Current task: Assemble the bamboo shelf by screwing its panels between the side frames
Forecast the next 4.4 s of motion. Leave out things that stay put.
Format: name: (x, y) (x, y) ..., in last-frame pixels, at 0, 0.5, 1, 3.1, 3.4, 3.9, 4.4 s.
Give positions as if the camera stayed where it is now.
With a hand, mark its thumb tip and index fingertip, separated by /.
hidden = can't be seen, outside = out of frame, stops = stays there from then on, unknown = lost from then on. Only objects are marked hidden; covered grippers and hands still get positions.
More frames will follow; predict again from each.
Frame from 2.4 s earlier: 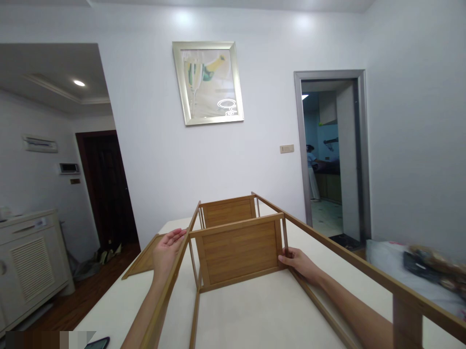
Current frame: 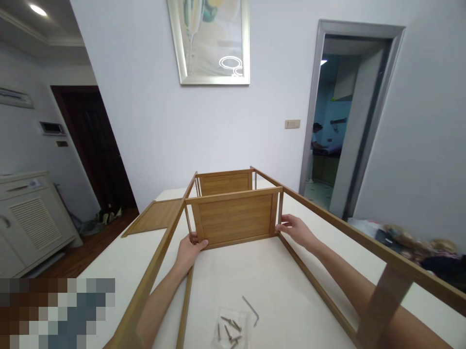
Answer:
left hand: (209, 238)/(201, 236) (208, 238)/(202, 239) (207, 238)/(201, 239) (207, 238)/(200, 239) (206, 238)/(200, 239) (204, 241)/(196, 232) (192, 240)/(189, 229)
right hand: (276, 225)/(277, 222) (348, 307)/(344, 305) (274, 337)/(266, 339) unknown

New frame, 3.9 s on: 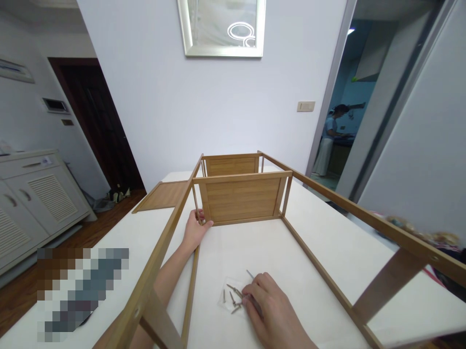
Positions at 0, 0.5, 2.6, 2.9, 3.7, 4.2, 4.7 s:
metal screw: (241, 295) (244, 291) (238, 244) (240, 244) (197, 229) stops
left hand: (211, 220)/(203, 211) (200, 219)/(197, 208) (236, 246)/(237, 256) (237, 246)/(238, 256) (196, 230)/(198, 234) stops

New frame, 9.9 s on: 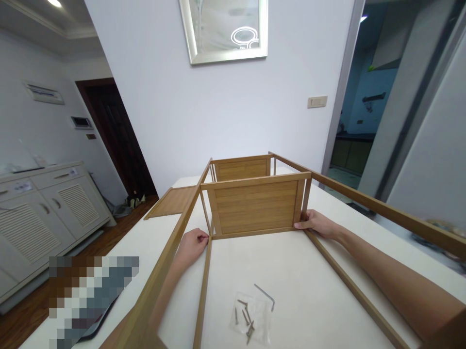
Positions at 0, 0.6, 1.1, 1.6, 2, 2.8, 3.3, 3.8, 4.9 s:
left hand: (205, 238)/(209, 240) (205, 238)/(210, 241) (205, 237)/(210, 240) (205, 238)/(210, 239) (205, 239)/(209, 239) (205, 239)/(208, 241) (206, 239)/(210, 241) (206, 239)/(210, 240) (213, 243)/(212, 239)

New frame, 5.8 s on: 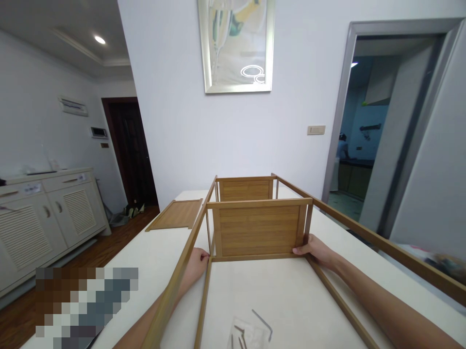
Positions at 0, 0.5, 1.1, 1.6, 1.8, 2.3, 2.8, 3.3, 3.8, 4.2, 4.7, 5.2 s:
bamboo shelf panel: (259, 230) (260, 229) (260, 230) (260, 229) (259, 229) (254, 225) (254, 225) (254, 224) (254, 224) (254, 225) (253, 225) (250, 226)
left hand: (205, 256)/(211, 260) (204, 252)/(205, 260) (203, 260)/(207, 258) (204, 257)/(207, 259) (204, 256)/(208, 258) (201, 250)/(206, 250) (202, 252)/(207, 255) (202, 249)/(206, 250) (202, 252)/(208, 254) (203, 248)/(207, 251) stops

